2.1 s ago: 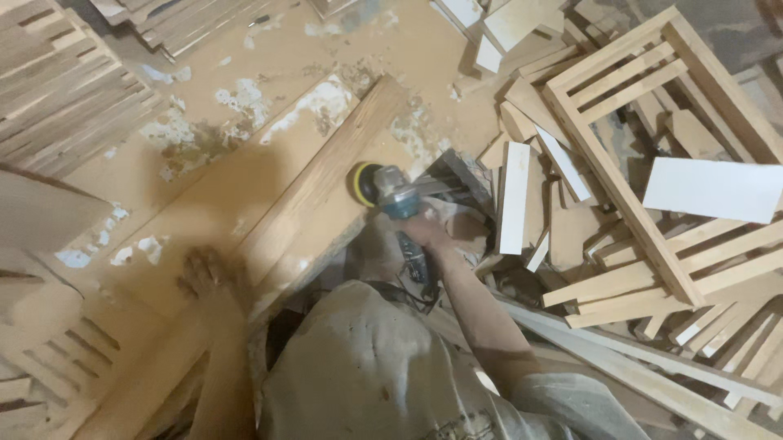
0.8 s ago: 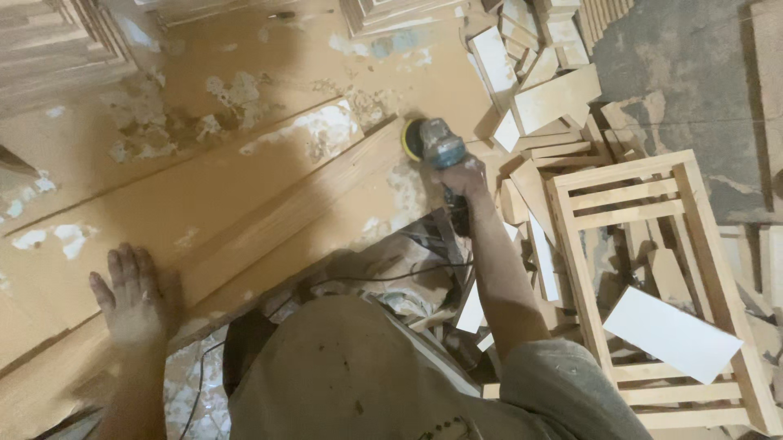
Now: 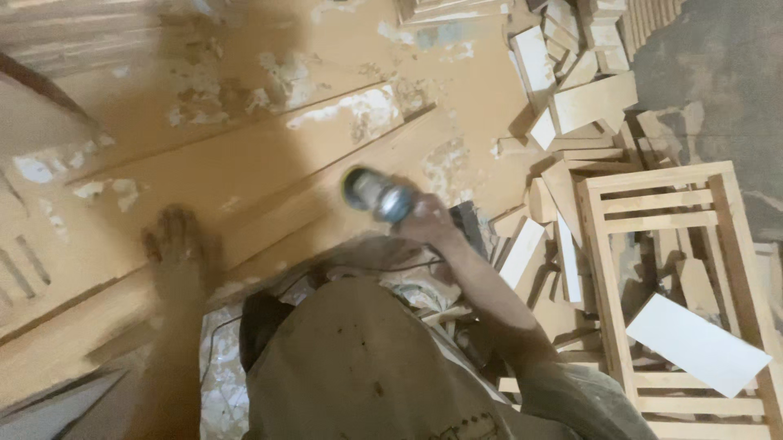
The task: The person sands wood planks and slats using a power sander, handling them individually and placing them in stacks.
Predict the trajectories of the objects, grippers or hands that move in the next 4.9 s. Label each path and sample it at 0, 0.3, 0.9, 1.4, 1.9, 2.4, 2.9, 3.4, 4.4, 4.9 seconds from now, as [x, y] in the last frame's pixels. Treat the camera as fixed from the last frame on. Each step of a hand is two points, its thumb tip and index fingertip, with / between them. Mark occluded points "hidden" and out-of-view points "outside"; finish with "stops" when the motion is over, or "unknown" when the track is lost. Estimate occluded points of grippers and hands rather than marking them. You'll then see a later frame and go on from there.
teal power sander with yellow disc: [391, 204] [398, 179] [306, 220] [294, 262] [320, 259] [278, 263] [471, 162] [465, 226] [484, 216] [469, 224]
long wooden plank with knot: [202, 257] [194, 261] [142, 295] [141, 294] [146, 290] [147, 283] [162, 280] [211, 247] outside [140, 272]
left hand: [211, 238]/[186, 209] [210, 239]/[180, 214] [113, 286]/[73, 266] [119, 281]/[80, 261] [115, 284]/[80, 263] [104, 292]/[79, 266] [111, 280]/[85, 255] [246, 246]/[211, 212] outside [148, 280]/[118, 284]
right hand: [392, 228]/[394, 187] [378, 210]/[403, 183] [289, 245]/[313, 223] [277, 297]/[302, 264] [303, 288]/[321, 244] [288, 286]/[274, 236] [455, 184]/[468, 178] [453, 235]/[453, 233] [476, 220]/[468, 220] [452, 228]/[456, 228]

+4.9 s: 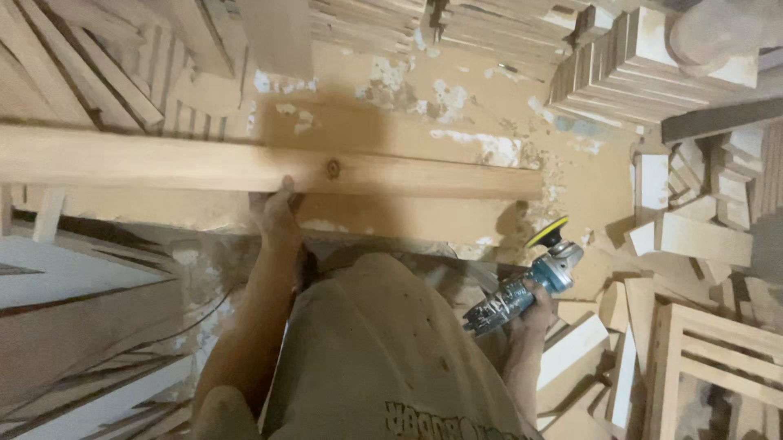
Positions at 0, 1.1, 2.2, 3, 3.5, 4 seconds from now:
teal power sander with yellow disc: [538, 280] [495, 233] [586, 242] [569, 247] [474, 248] [505, 245]
long wooden plank with knot: [288, 169] [331, 210] [343, 208] [341, 209] [337, 207] [323, 214]
left hand: [291, 175]/[268, 170] [311, 184]/[304, 165] [320, 179]/[309, 162] [320, 180]/[310, 164] [318, 181]/[310, 160] [309, 182]/[303, 161]
right hand: [521, 276]/[524, 279] [471, 258]/[493, 233] [568, 251]/[573, 254] [545, 248]/[555, 248] [463, 260]/[479, 237] [482, 256]/[505, 248]

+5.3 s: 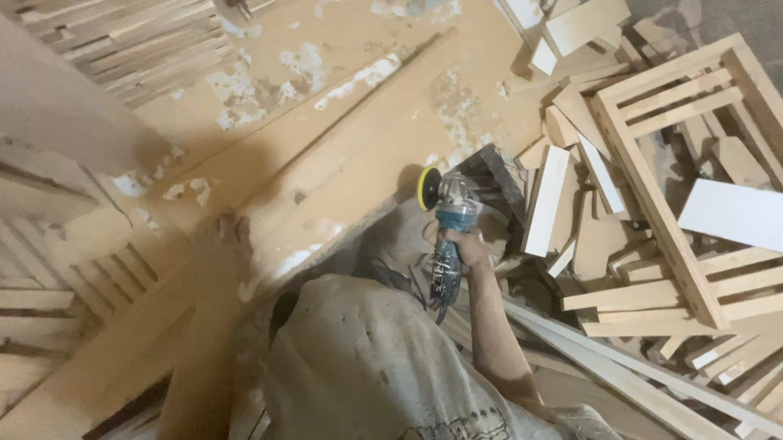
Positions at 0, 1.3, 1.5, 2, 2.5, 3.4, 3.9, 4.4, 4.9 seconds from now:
teal power sander with yellow disc: [453, 221] [474, 90] [439, 119] [481, 72] [486, 71] [348, 180] [345, 206] [376, 171] [463, 105]
long wooden plank with knot: [254, 235] [271, 232] [274, 230] [277, 227] [279, 229] [268, 230] stops
left hand: [249, 223]/[235, 220] [237, 229]/[213, 216] [227, 229]/[211, 209] [235, 225]/[215, 208] [236, 223]/[214, 209] [234, 229]/[209, 211] [237, 223]/[210, 209] [234, 224]/[201, 211] [240, 228]/[215, 214]
right hand: [433, 235]/[443, 228] [454, 116]/[469, 106] [438, 137]/[439, 109] [473, 95]/[481, 91] [476, 95]/[483, 90] [355, 194]/[347, 170] [351, 209]/[352, 185] [367, 203]/[370, 178] [442, 127]/[456, 119]

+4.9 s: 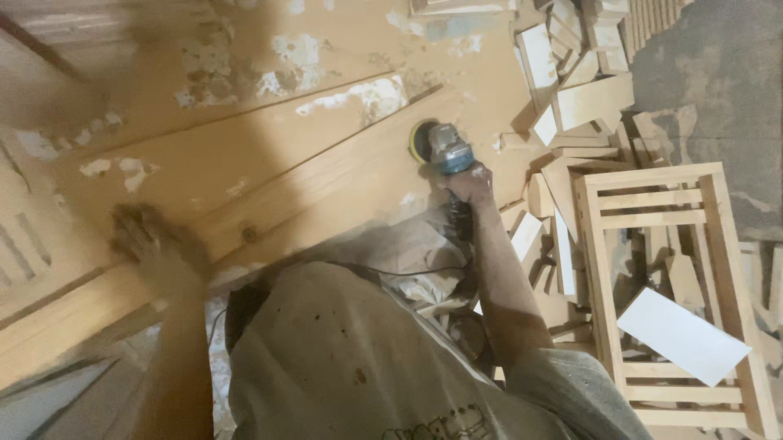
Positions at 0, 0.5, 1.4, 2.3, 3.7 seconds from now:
teal power sander with yellow disc: [453, 160] [408, 155] [505, 126] [404, 168] [324, 201]
long wooden plank with knot: [210, 242] [217, 237] [227, 237] [273, 196] [241, 215]
left hand: [173, 230]/[144, 208] [164, 229]/[141, 204] [201, 229]/[159, 209] [109, 255]/[68, 246] [107, 271]/[74, 260]
right hand: [425, 178]/[442, 170] [403, 179]/[407, 141] [489, 140]/[493, 139] [384, 193]/[401, 168] [319, 204]/[337, 206]

